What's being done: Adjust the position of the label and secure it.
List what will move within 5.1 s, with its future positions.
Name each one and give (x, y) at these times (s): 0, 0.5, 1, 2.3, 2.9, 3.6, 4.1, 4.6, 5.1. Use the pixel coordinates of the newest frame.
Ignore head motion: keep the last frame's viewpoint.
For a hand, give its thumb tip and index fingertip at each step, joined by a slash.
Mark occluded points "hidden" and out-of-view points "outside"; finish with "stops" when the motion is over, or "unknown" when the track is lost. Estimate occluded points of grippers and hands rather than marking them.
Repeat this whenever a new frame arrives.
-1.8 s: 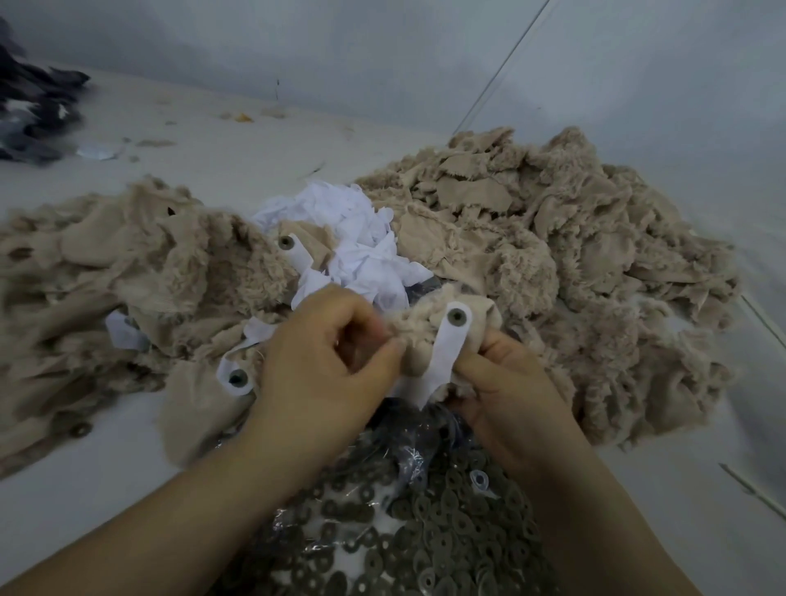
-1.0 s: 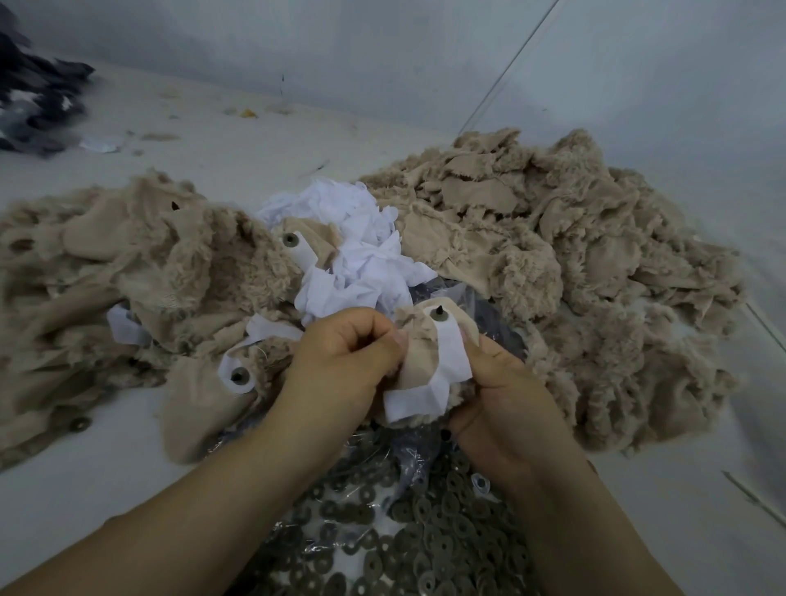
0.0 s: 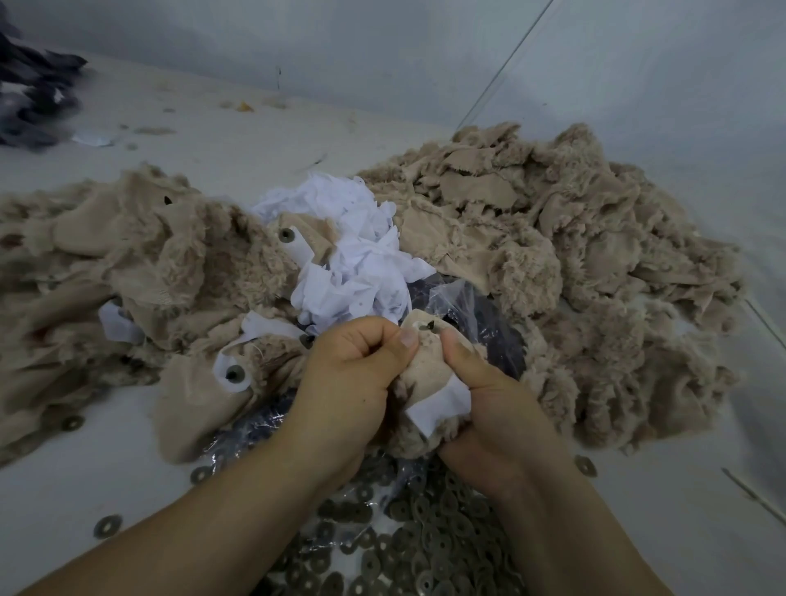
beige plush fabric piece with white label: (430, 383) (432, 380) (431, 381) (440, 375) (443, 376) (420, 383) (424, 397) stops
left hand: (415, 327)/(405, 372) (416, 331)/(403, 377) (411, 323)/(409, 367) (417, 320)/(404, 359) (450, 337)/(424, 358) (404, 312)/(392, 355) (417, 329)/(408, 360) (423, 325)/(401, 361) (391, 330)/(385, 380)
right hand: (441, 339)/(401, 334) (443, 332)/(409, 336) (449, 335)/(410, 329) (440, 329)/(397, 334) (459, 324)/(397, 334) (461, 328)/(424, 325) (443, 334)/(399, 343) (423, 343)/(399, 339) (424, 341)/(387, 337)

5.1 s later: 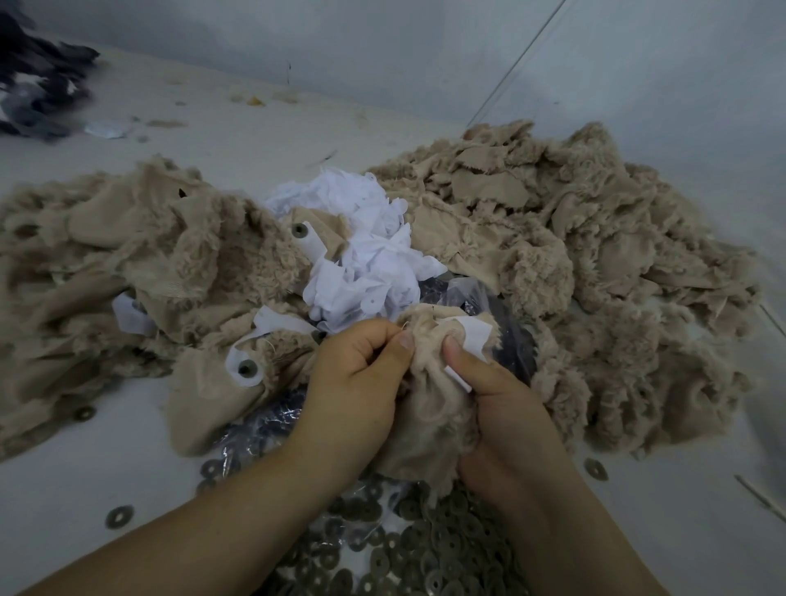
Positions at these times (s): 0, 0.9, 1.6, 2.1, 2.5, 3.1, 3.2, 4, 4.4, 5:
clear plastic bag of dark parts: (494, 320) (494, 320) (483, 322) (484, 323) (482, 324) (478, 321) (483, 324) (476, 312) (476, 309) (495, 313)
left hand: (404, 328)/(397, 378) (405, 326)/(401, 364) (397, 324)/(400, 357) (401, 330)/(401, 361) (406, 334)/(407, 367) (401, 331)/(401, 364) (399, 332)/(399, 364) (395, 325)/(395, 358) (404, 328)/(401, 364) (432, 351)/(419, 388)
right hand: (437, 340)/(400, 335) (450, 343)/(420, 338) (504, 355)/(490, 337) (516, 351)/(507, 338) (498, 365)/(499, 353) (499, 360)/(497, 355) (509, 371)/(509, 366) (503, 326)/(497, 313) (492, 322)/(484, 304) (441, 364)/(435, 332)

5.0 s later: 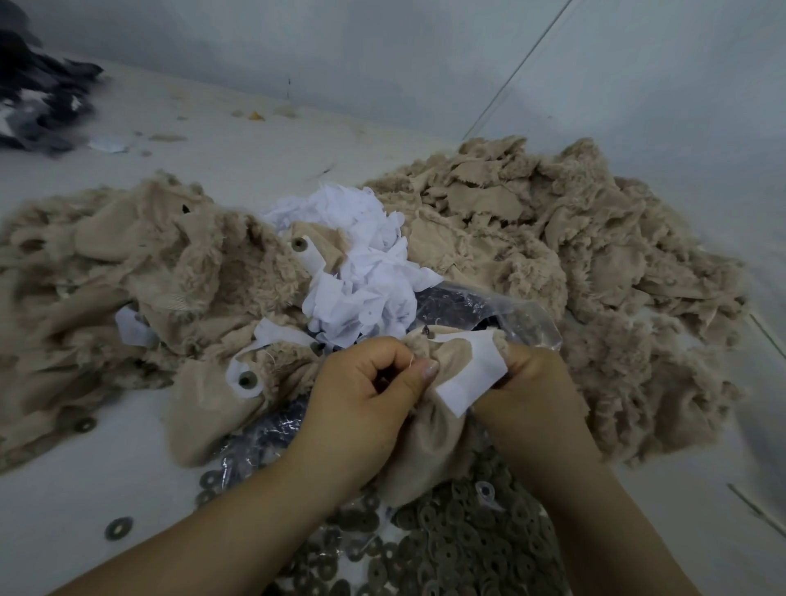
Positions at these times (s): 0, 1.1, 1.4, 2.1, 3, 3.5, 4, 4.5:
beige plush fabric piece with white label: (440, 406) (432, 416) (429, 421) (432, 438) (441, 482) (432, 484) (421, 472) (418, 467)
small dark washer: hidden hidden hidden hidden hidden (443, 401) (417, 401) (416, 403)
left hand: (428, 362)/(415, 398) (419, 365)/(404, 390) (417, 354)/(406, 390) (401, 384)/(425, 366) (408, 462)/(438, 450) (424, 450)/(438, 431) (398, 422)/(406, 399) (395, 411)/(398, 396)
right hand: (437, 374)/(431, 344) (440, 356)/(435, 380) (433, 360)/(430, 340) (431, 377)/(400, 355) (507, 487)/(514, 494) (456, 395)/(446, 384) (429, 392)/(416, 376) (428, 398)/(422, 381)

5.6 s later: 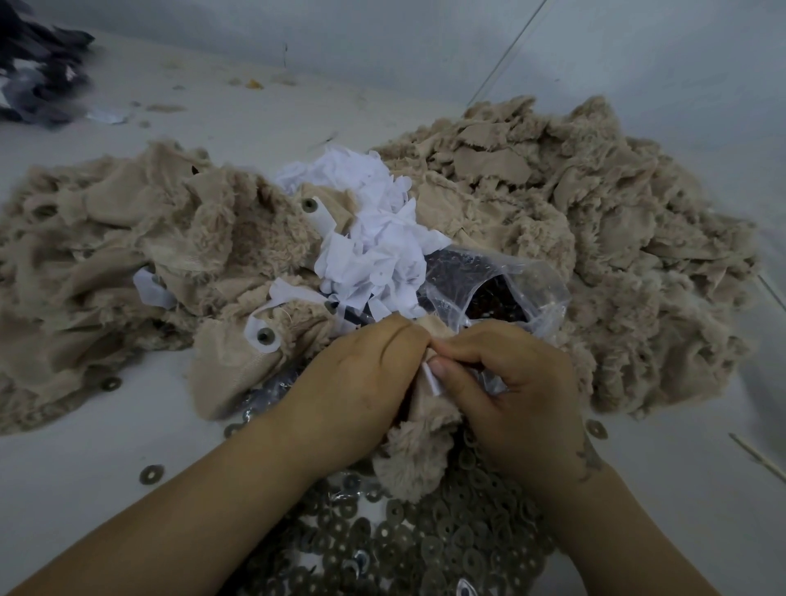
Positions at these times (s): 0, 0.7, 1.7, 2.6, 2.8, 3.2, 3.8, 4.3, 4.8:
beige plush fabric piece with white label: (427, 406) (445, 371) (442, 368) (437, 384) (438, 384) (441, 398) (435, 386) (426, 395) (426, 395)
left hand: (410, 361)/(416, 352) (406, 318)/(408, 319) (430, 344)/(402, 343) (411, 327)/(410, 354) (413, 312)/(406, 329) (472, 343)/(477, 329) (420, 331)/(431, 299) (434, 313)/(445, 314) (422, 304)/(428, 329)
right hand: (439, 351)/(434, 339) (468, 318)/(473, 340) (478, 322)/(454, 339) (430, 354)/(401, 351) (433, 349)/(400, 352) (436, 354)/(406, 353) (436, 350)/(411, 348) (430, 342)/(416, 367) (431, 334)/(412, 371)

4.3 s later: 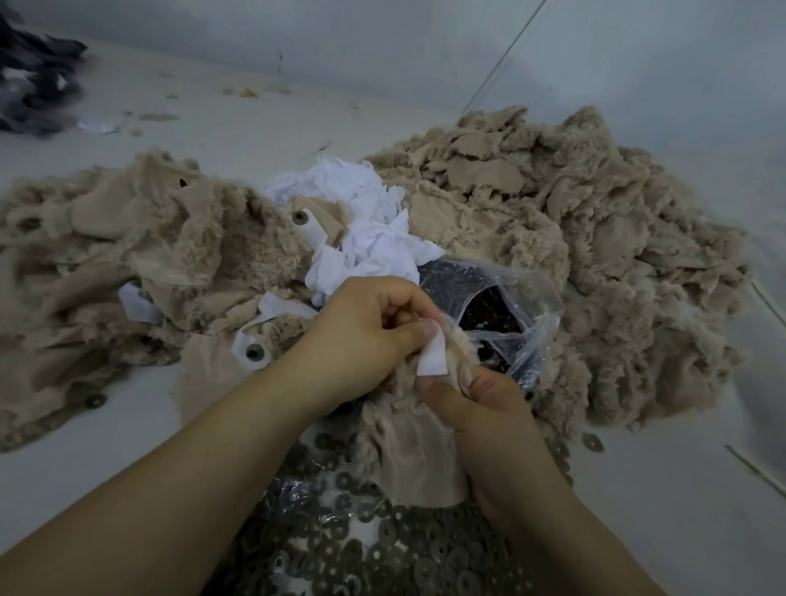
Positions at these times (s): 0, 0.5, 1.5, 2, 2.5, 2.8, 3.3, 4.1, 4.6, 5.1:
beige plush fabric piece with white label: (419, 412) (418, 411) (435, 409) (442, 410) (436, 406) stops
left hand: (427, 326)/(437, 328) (415, 318)/(420, 343) (453, 380)/(415, 370) (415, 377)/(431, 373) (397, 359)/(414, 349) (394, 361)/(412, 337) (399, 367)/(419, 337) (410, 371)/(412, 392) (423, 359)/(412, 378) (405, 355)/(413, 375)
right hand: (423, 357)/(408, 382) (423, 350)/(405, 386) (413, 385)/(396, 364) (429, 357)/(408, 377) (433, 352)/(404, 357) (418, 369)/(393, 357) (416, 362)/(386, 362) (424, 362)/(380, 365) (424, 357)/(380, 363) (421, 367)/(381, 368)

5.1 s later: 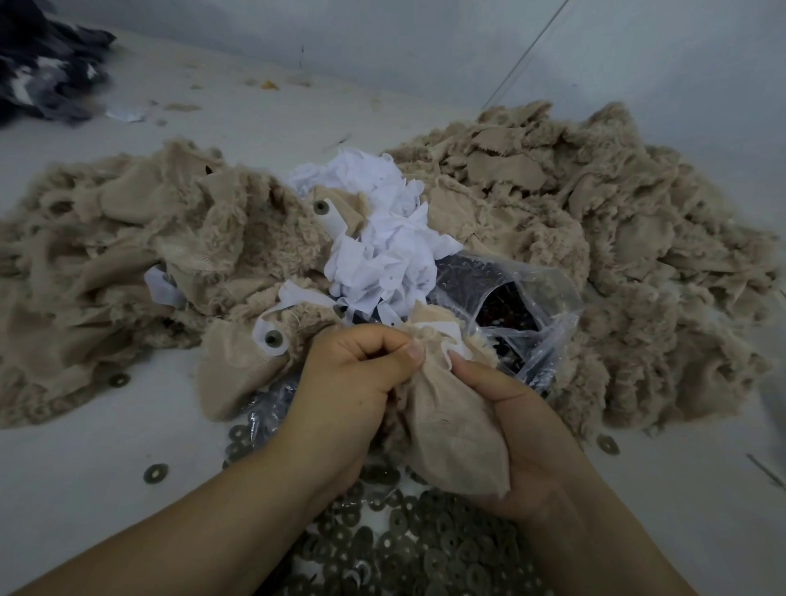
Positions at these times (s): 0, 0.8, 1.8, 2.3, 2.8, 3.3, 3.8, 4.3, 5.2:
beige plush fabric piece with white label: (450, 401) (450, 403) (440, 406) (376, 346) (353, 361) (357, 358) (413, 383) (424, 379) (434, 382)
left hand: (422, 348)/(430, 367) (435, 340)/(430, 379) (436, 364)/(436, 380) (348, 288)/(346, 308) (331, 301)/(336, 320) (337, 312)/(345, 328) (399, 341)/(398, 358) (414, 342)/(409, 338) (418, 361)/(419, 341)
right hand: (438, 359)/(397, 360) (442, 355)/(422, 355) (441, 360)/(399, 364) (444, 370)/(444, 397) (398, 418)/(404, 415) (416, 375)/(421, 392) (410, 377)/(395, 336) (424, 358)/(416, 353) (439, 330)/(424, 360)

